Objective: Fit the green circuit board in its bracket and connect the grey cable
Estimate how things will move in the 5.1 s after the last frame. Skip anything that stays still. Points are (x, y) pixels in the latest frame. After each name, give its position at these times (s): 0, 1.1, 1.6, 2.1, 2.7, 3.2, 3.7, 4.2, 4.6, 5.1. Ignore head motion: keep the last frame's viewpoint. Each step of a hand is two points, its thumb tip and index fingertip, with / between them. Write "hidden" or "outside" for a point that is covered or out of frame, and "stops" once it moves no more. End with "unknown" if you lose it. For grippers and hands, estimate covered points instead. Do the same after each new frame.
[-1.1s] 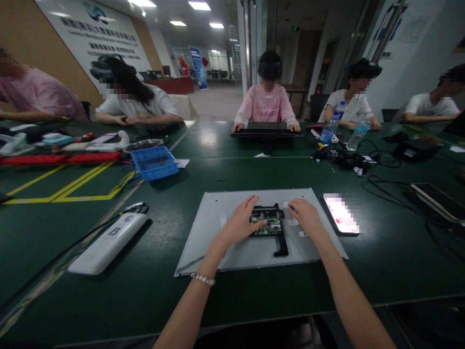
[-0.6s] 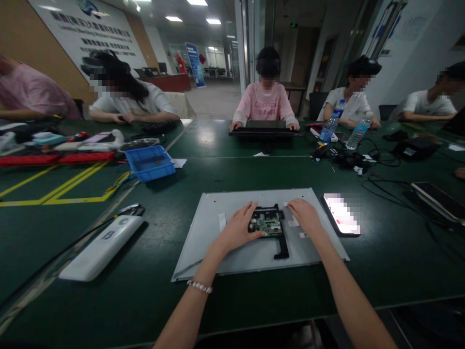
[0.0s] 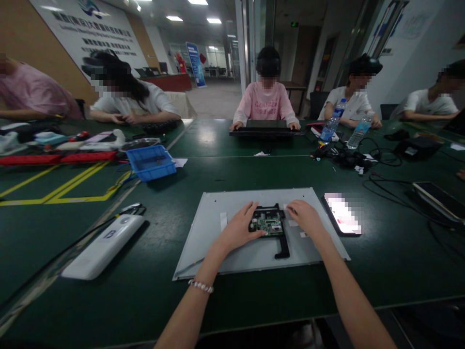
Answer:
small white tape piece: (286, 208) (268, 205) (266, 205) (266, 204) (267, 204) (267, 204) (273, 204) stops
left hand: (263, 233)/(259, 203) (263, 233)/(258, 204) (263, 233)/(259, 204) (263, 233)/(258, 204) (263, 233)/(259, 204) (263, 232)/(258, 204) (264, 232)/(259, 202) (262, 224)/(261, 202) (266, 222)/(270, 207) (279, 231)/(287, 224)
right hand: (290, 210)/(288, 210) (273, 209)/(270, 210) (271, 207)/(268, 208) (271, 208)/(269, 208) (272, 206)/(269, 208) (272, 207)/(269, 208) (295, 213)/(291, 209) (299, 221)/(294, 218) (298, 220)/(293, 218) (292, 223)/(286, 220)

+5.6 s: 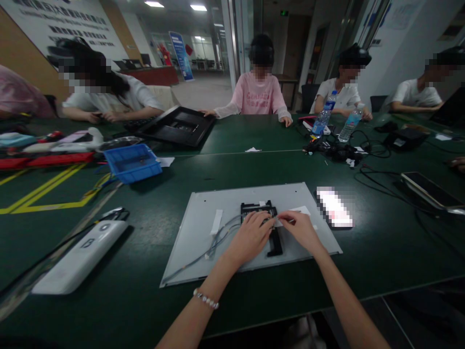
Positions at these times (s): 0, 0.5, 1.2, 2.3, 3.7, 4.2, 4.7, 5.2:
small white tape piece: (278, 222) (277, 222) (279, 224) (290, 212) (286, 220) stops
left hand: (269, 231)/(277, 223) (269, 232)/(277, 225) (263, 215)/(266, 206) (259, 197)/(258, 196) (216, 213)/(222, 210) stops
right hand: (283, 220)/(277, 218) (282, 223)/(277, 223) (288, 220)/(283, 219) (296, 216)/(291, 213) unknown

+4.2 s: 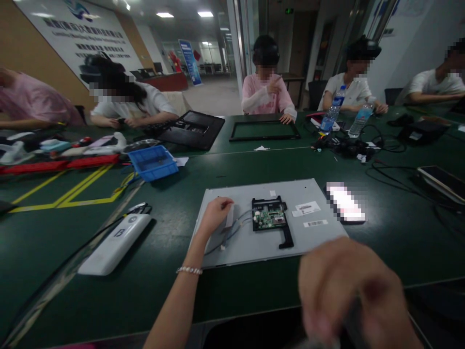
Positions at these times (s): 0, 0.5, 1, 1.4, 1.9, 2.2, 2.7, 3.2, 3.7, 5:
small white tape piece: (272, 193) (271, 191) (270, 191) (270, 191) (278, 185) (288, 196) (288, 196) (287, 195) (286, 198) hidden
left hand: (229, 206)/(233, 204) (228, 205)/(232, 205) (228, 203)/(232, 205) (229, 204)/(233, 205) (229, 205)/(233, 204) (229, 204)/(233, 200) (266, 216)/(260, 191) (264, 222)/(258, 196) stops
right hand: (339, 288)/(323, 279) (272, 195)/(271, 195) (272, 194)/(274, 196) (272, 193)/(275, 194) (281, 188)/(281, 191) (292, 199)/(292, 201) (292, 201)/(290, 198) (290, 197)/(290, 199) (290, 203)/(287, 202) (274, 197)/(272, 199)

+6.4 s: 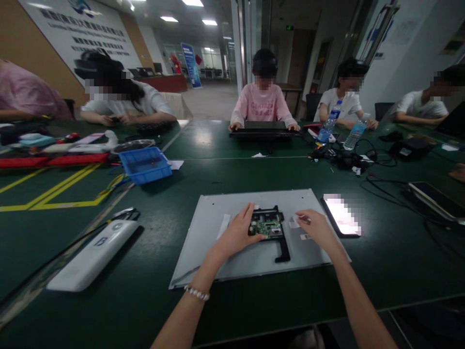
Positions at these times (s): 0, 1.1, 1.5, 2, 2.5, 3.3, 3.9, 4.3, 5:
long white tape strip: (224, 226) (224, 226) (224, 226) (224, 226) (224, 226) (227, 222) (225, 233) (232, 236) (234, 240)
small white tape piece: (294, 224) (294, 223) (290, 223) (286, 227) (284, 227) (288, 228) stops
left hand: (263, 237)/(255, 204) (258, 217)/(262, 207) (259, 214)/(263, 202) (280, 235)/(287, 229) (279, 236)/(286, 230) (229, 222)/(233, 211) (221, 216)/(222, 214) (229, 226)/(230, 223) (229, 244)/(235, 229)
right hand: (301, 221)/(296, 215) (300, 222)/(296, 220) (297, 222)/(294, 220) (290, 227)/(286, 226) (290, 228)/(286, 227) (293, 221)/(289, 223) (297, 216)/(290, 212) (243, 269)/(235, 251) (238, 277)/(232, 264)

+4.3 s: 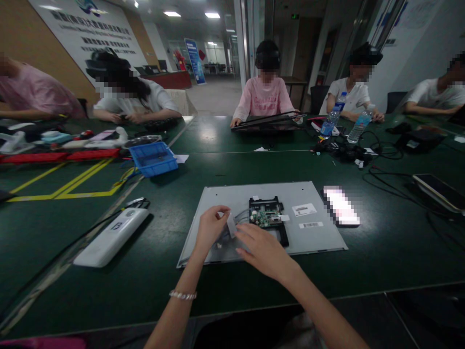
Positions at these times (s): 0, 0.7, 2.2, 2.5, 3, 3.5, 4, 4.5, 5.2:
left hand: (228, 213)/(230, 211) (229, 230)/(234, 216) (231, 231)/(234, 220) (231, 233)/(233, 220) (230, 233)/(234, 220) (231, 234)/(232, 218) (229, 232)/(230, 219) (233, 239)/(238, 231) (237, 241)/(240, 233)
right hand: (240, 250)/(233, 235) (236, 258)/(231, 247) (236, 257)/(232, 244) (235, 253)/(232, 241) (236, 256)/(233, 245) (238, 255)/(233, 254) (273, 225)/(266, 220) (286, 215)/(284, 212) (295, 208)/(293, 209)

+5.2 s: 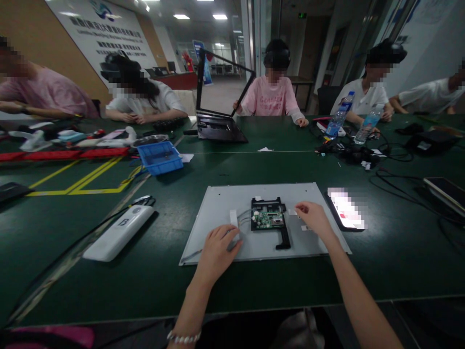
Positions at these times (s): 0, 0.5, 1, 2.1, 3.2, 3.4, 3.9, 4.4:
long white tape strip: (234, 222) (239, 218) (222, 218) stops
small white tape piece: (258, 198) (258, 198) (258, 198) (258, 198) (258, 198) (258, 198) (252, 193) (287, 197)
left hand: (239, 241)/(242, 233) (234, 236)/(238, 235) (220, 230)/(223, 230) (256, 193)/(257, 194) (254, 207)/(257, 197) stops
right hand: (298, 210)/(296, 210) (300, 207)/(296, 206) (299, 207)/(295, 206) (297, 207)/(291, 206) (298, 207)/(294, 205) (281, 195)/(276, 192) (256, 195)/(253, 193) (292, 195)/(291, 194)

